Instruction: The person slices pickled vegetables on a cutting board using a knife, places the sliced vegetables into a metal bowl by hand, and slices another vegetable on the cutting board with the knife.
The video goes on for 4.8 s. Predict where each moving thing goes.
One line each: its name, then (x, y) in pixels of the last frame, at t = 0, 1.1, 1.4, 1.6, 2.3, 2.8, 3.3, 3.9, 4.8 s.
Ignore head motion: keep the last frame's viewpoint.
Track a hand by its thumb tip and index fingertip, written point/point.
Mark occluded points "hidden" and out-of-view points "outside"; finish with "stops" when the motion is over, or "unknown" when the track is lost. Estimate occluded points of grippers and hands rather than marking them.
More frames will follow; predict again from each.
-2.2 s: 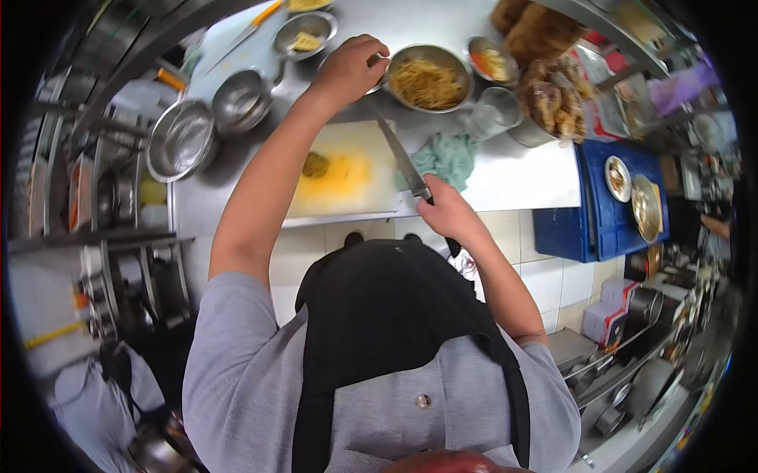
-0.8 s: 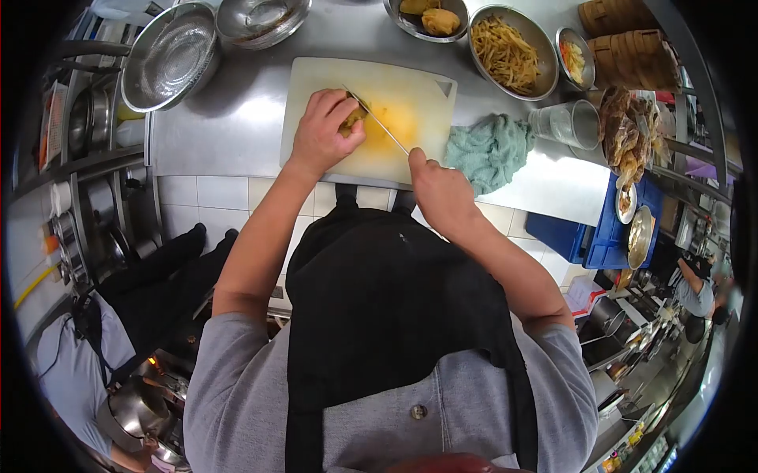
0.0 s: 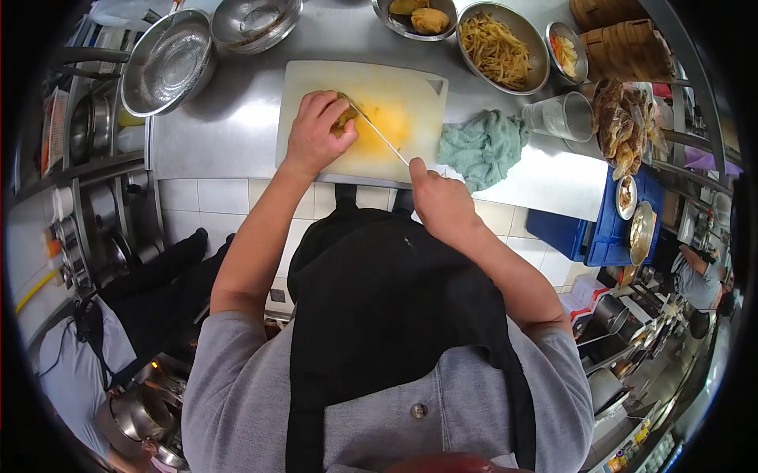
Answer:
black-handled kitchen knife: (397, 153) (403, 159) (393, 153) (373, 131) (410, 168) (406, 151) (408, 154) (387, 149) (391, 148)
right hand: (428, 192)/(424, 180) (431, 200)/(430, 186) (424, 195)/(420, 180) (406, 173)/(402, 159) (439, 204)/(438, 192) (432, 189)/(431, 177) (433, 191)/(431, 178) (415, 186)/(414, 176) (419, 181)/(414, 167)

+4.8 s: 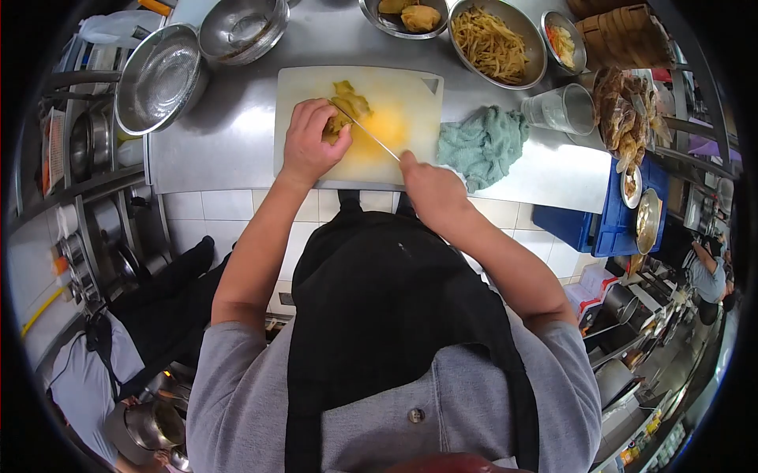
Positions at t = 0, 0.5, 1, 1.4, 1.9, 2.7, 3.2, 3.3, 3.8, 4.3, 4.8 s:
black-handled kitchen knife: (388, 151) (397, 166) (370, 141) (372, 140) (399, 166) (382, 153) (402, 168) (404, 172) (391, 164) (381, 157) (362, 137)
right hand: (418, 184)/(413, 170) (431, 204)/(425, 187) (405, 179)/(402, 168) (404, 172)/(400, 161) (430, 200)/(426, 187) (411, 185)/(407, 172) (436, 204)/(431, 190) (439, 208)/(434, 195) (425, 204)/(420, 189) (412, 193)/(409, 180) (395, 168)/(392, 158)

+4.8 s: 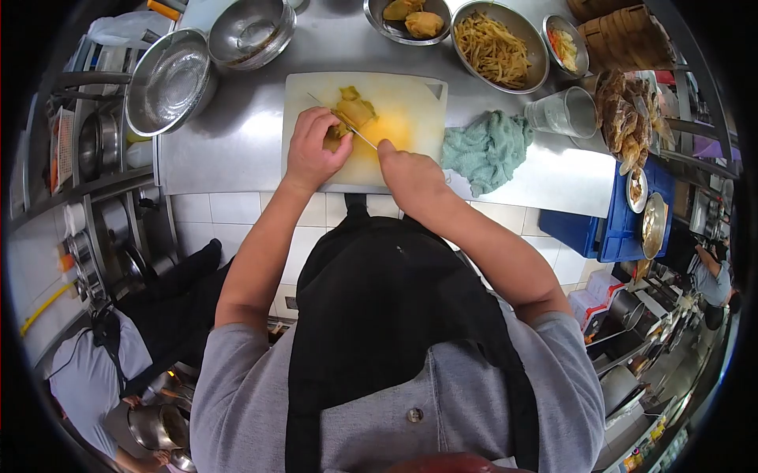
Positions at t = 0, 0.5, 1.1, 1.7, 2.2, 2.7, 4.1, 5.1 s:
black-handled kitchen knife: (367, 142) (405, 172) (461, 212) (460, 202) (458, 200) (456, 186) stops
pickled green vegetable chunk: (333, 135) (326, 121) (307, 132) stops
stack of pickled vegetable slices: (356, 112) (356, 112) (403, 121) (407, 132) (410, 139) stops
left hand: (345, 135)/(337, 121) (335, 121)/(338, 103) (398, 122)/(406, 104) (411, 146)/(408, 122) (417, 153)/(420, 133) (412, 155)/(423, 143) stops
right hand: (400, 172)/(397, 162) (437, 205)/(433, 191) (476, 246)/(481, 233) (473, 231)/(474, 215) (471, 231)/(474, 217) (474, 218)/(475, 206) (478, 229)/(477, 211) (471, 221)/(471, 208)

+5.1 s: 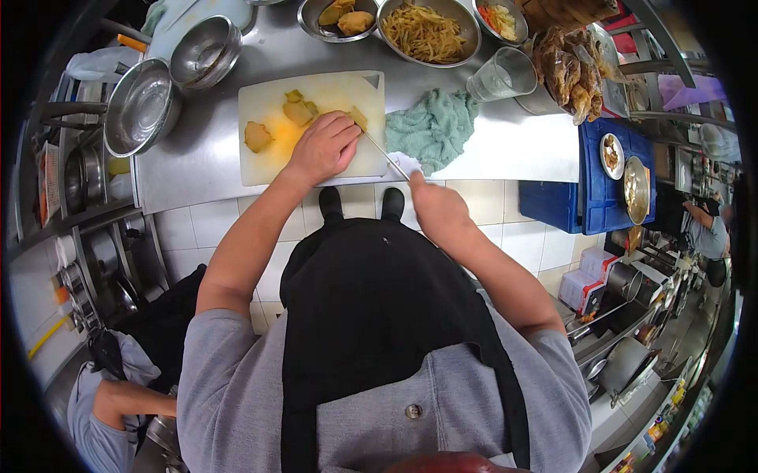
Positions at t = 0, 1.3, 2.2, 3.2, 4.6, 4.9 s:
black-handled kitchen knife: (399, 170) (375, 145) (399, 172) (414, 185) (409, 184) (397, 171)
right hand: (424, 198)/(421, 185) (404, 180)/(400, 165) (423, 202)/(421, 188) (441, 212)/(438, 200) (437, 213)/(432, 197) (428, 201)/(423, 186)

